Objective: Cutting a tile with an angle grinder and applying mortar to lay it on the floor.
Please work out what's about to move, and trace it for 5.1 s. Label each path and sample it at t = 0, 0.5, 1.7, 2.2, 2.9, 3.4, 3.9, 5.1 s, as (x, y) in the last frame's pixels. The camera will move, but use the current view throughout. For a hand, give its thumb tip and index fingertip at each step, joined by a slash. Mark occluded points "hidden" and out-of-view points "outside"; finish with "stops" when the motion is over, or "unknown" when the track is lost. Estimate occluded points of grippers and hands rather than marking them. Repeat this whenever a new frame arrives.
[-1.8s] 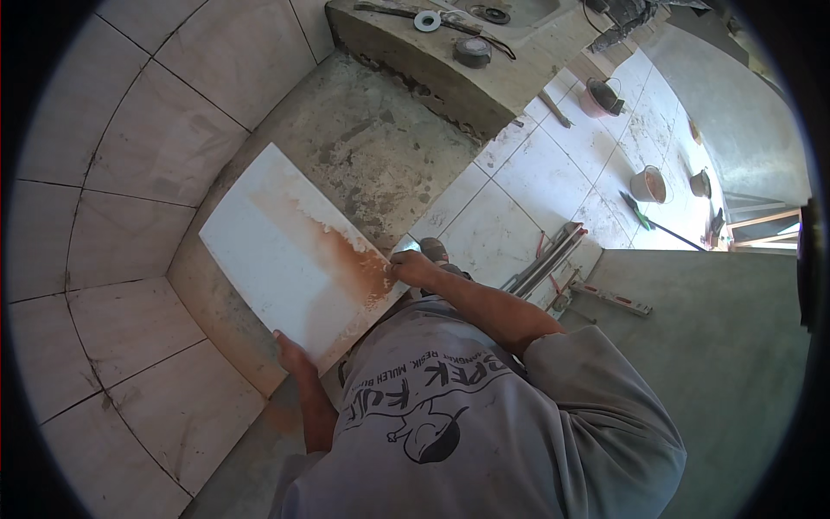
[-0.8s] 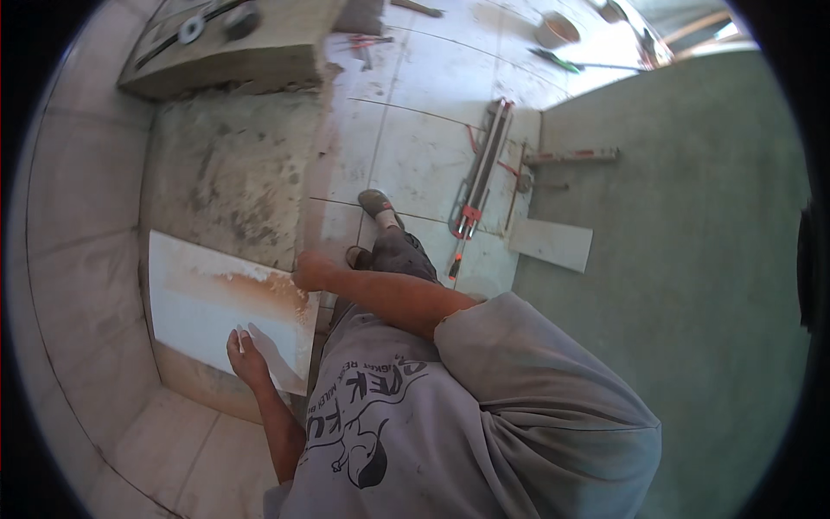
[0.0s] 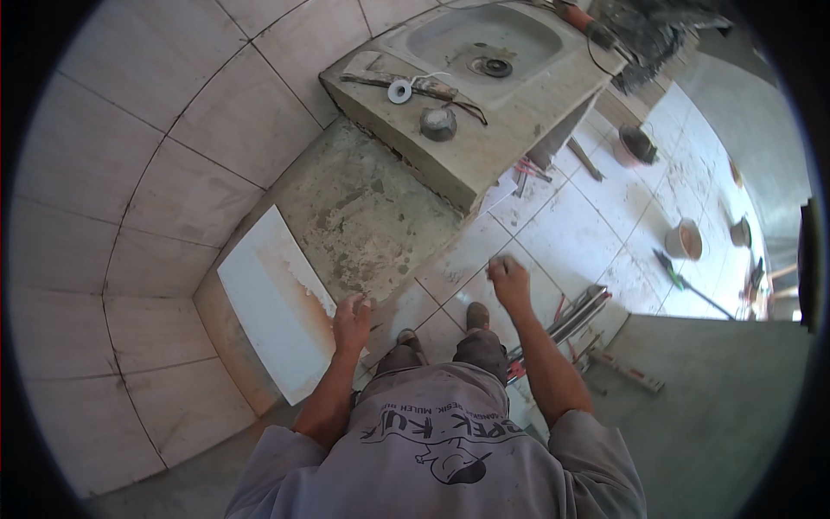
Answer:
hatchet with broad flat blade: (381, 80) (380, 78) (391, 57) (465, 196) (455, 191) (464, 205) (453, 193) (437, 231)
left hand: (368, 304)/(361, 296) (364, 322)/(360, 319) (346, 279)/(347, 276) (406, 306)/(411, 305) (393, 291)/(403, 289) (396, 286)/(402, 280) (398, 291)/(401, 290) (390, 288)/(399, 283)
right hand: (495, 262)/(494, 268) (384, 72)/(391, 64) (307, 11)/outside (457, 223)/(463, 212) (445, 220)/(452, 210) (454, 225)/(461, 217) (440, 220)/(449, 214) (440, 245)/(450, 232)

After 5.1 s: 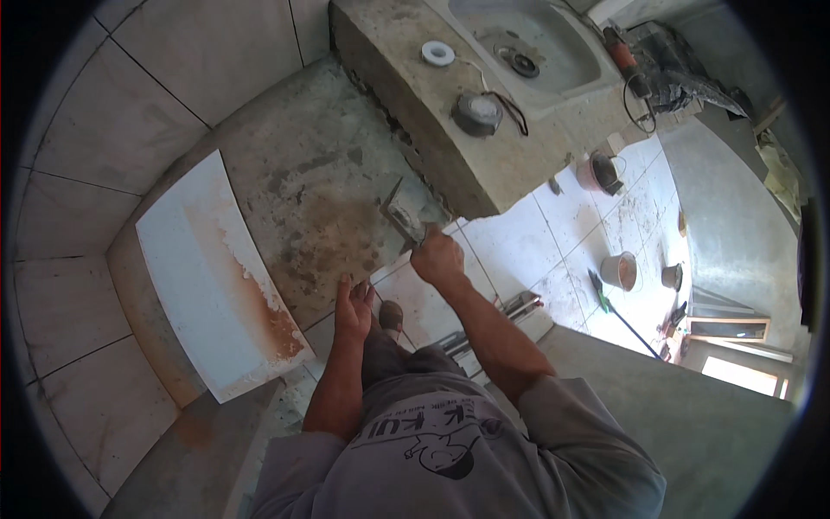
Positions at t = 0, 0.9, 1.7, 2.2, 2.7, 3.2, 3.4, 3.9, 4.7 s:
hatchet with broad flat blade: (409, 221) (385, 237) (374, 237) (405, 223) (390, 224) (358, 255) (395, 220) (369, 259) (388, 280)
left hand: (343, 277)/(349, 268) (318, 292)/(330, 289) (315, 288)/(331, 288) (318, 287)/(336, 288) (315, 290)/(333, 290) (315, 290)/(331, 290) (315, 288)/(333, 289) (314, 292)/(331, 293) (310, 290)/(326, 289)
right hand: (416, 242)/(428, 228) (415, 285)/(420, 270) (406, 280)/(414, 270) (424, 267)/(433, 255) (408, 273)/(417, 261) (398, 292)/(403, 278) (417, 263)/(425, 255) (408, 296)/(414, 282) (430, 311)/(435, 300)

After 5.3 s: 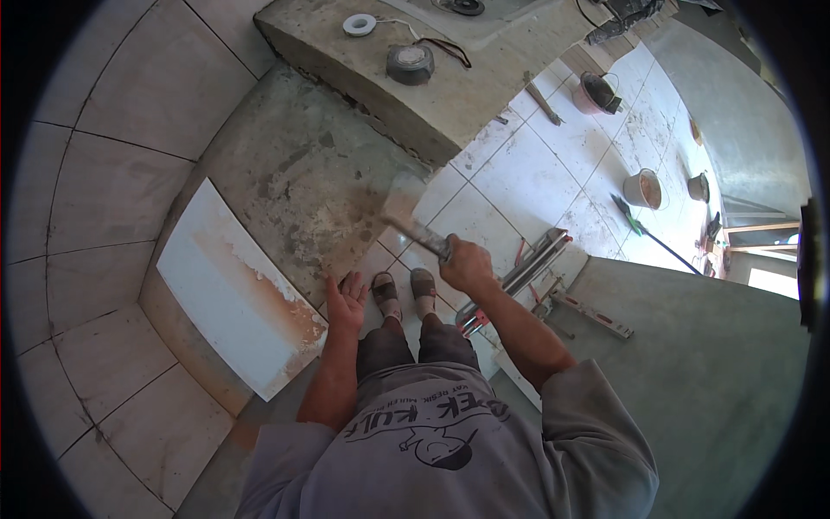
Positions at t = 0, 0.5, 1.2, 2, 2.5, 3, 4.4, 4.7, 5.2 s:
hatchet with broad flat blade: (412, 227) (396, 245) (413, 225) (409, 221) (380, 243) (386, 228) (383, 205) (396, 195) (371, 206)
right hand: (444, 260)/(452, 248) (439, 275)/(444, 261) (442, 261)/(451, 250) (439, 254)/(446, 246) (424, 270)/(431, 258) (427, 251)/(434, 242) (413, 241)/(420, 228) (424, 233)/(431, 221) (405, 241)/(413, 230)

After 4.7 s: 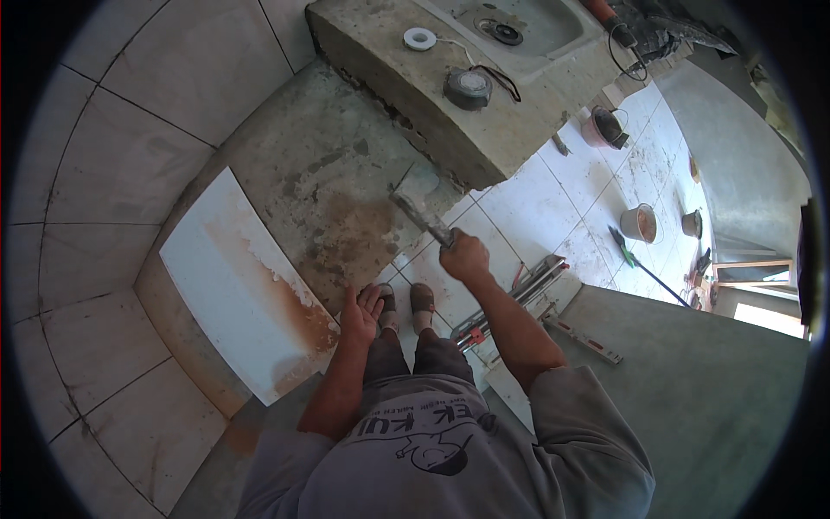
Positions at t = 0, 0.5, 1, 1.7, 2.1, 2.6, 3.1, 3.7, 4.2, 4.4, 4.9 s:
hatchet with broad flat blade: (420, 211) (395, 220) (388, 234) (402, 248) (407, 247) (437, 229) (424, 238) (408, 192) (369, 191) (355, 195) (386, 179)
left hand: (346, 285)/(359, 282) (344, 287)/(357, 286) (345, 284)/(362, 286) (340, 287)/(358, 290) (341, 284)/(358, 287) (340, 284)/(357, 286) (343, 284)/(357, 289) (283, 258)/(271, 250) (279, 256)/(251, 245) stops
right hand: (445, 251)/(451, 240) (427, 257)/(433, 247) (430, 267)/(436, 256) (429, 287)/(439, 274) (445, 279)/(451, 268) (456, 267)/(463, 259) (449, 274)/(459, 268) (427, 228)/(441, 215) (389, 223)/(401, 209) (382, 230)/(391, 207) (404, 218)/(415, 202)

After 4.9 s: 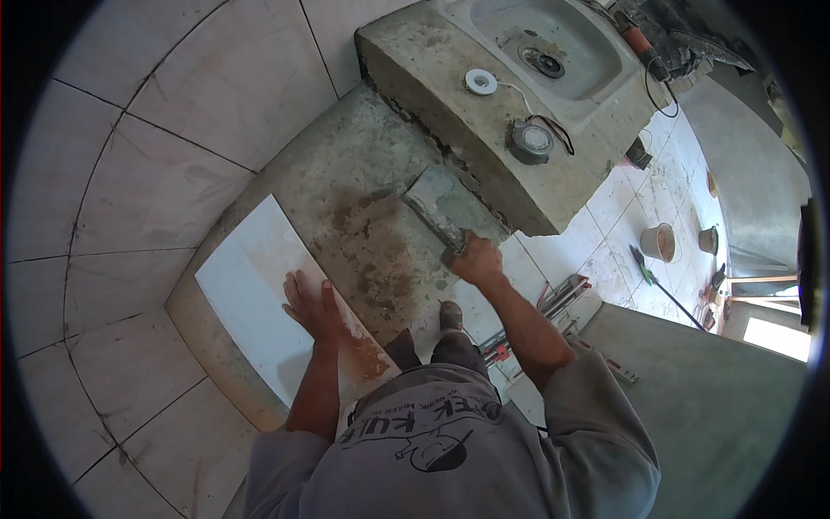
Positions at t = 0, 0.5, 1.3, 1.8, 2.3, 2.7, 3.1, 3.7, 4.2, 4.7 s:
hatchet with broad flat blade: (436, 214) (419, 221) (412, 233) (416, 226) (428, 206) (416, 201) (420, 202) (406, 214) (428, 206) (407, 220)
right hand: (453, 255)/(462, 237) (444, 262)/(455, 245) (445, 277)/(456, 254) (435, 265)/(444, 243) (444, 243)/(454, 232) (435, 245)/(442, 231) (441, 243)/(445, 226) (436, 253)/(440, 238) (443, 244)/(452, 231) (437, 264)/(441, 245)

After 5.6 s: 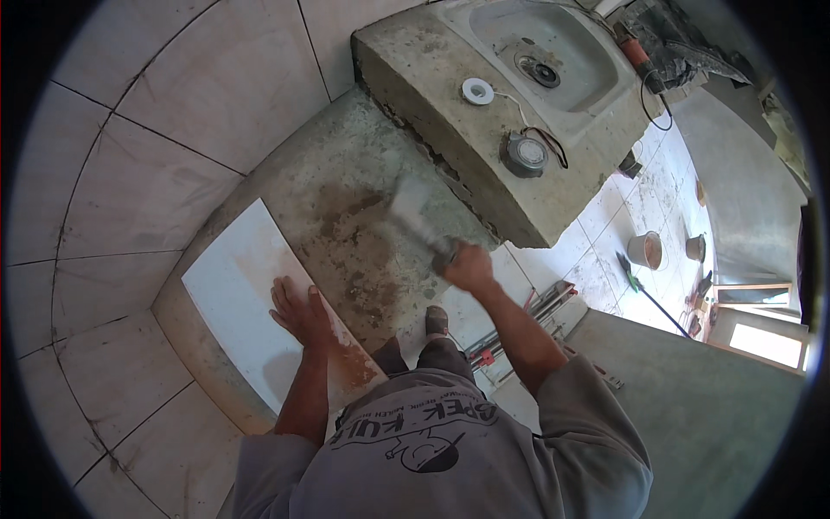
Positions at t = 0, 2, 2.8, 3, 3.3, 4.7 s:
hatchet with broad flat blade: (418, 223) (402, 200) (368, 206) (397, 185) (380, 187) (366, 184)
right hand: (436, 267)/(442, 246) (420, 241)/(425, 229) (395, 244)/(402, 234) (410, 230)/(416, 218) (410, 231)/(415, 217) (393, 223)/(402, 213)

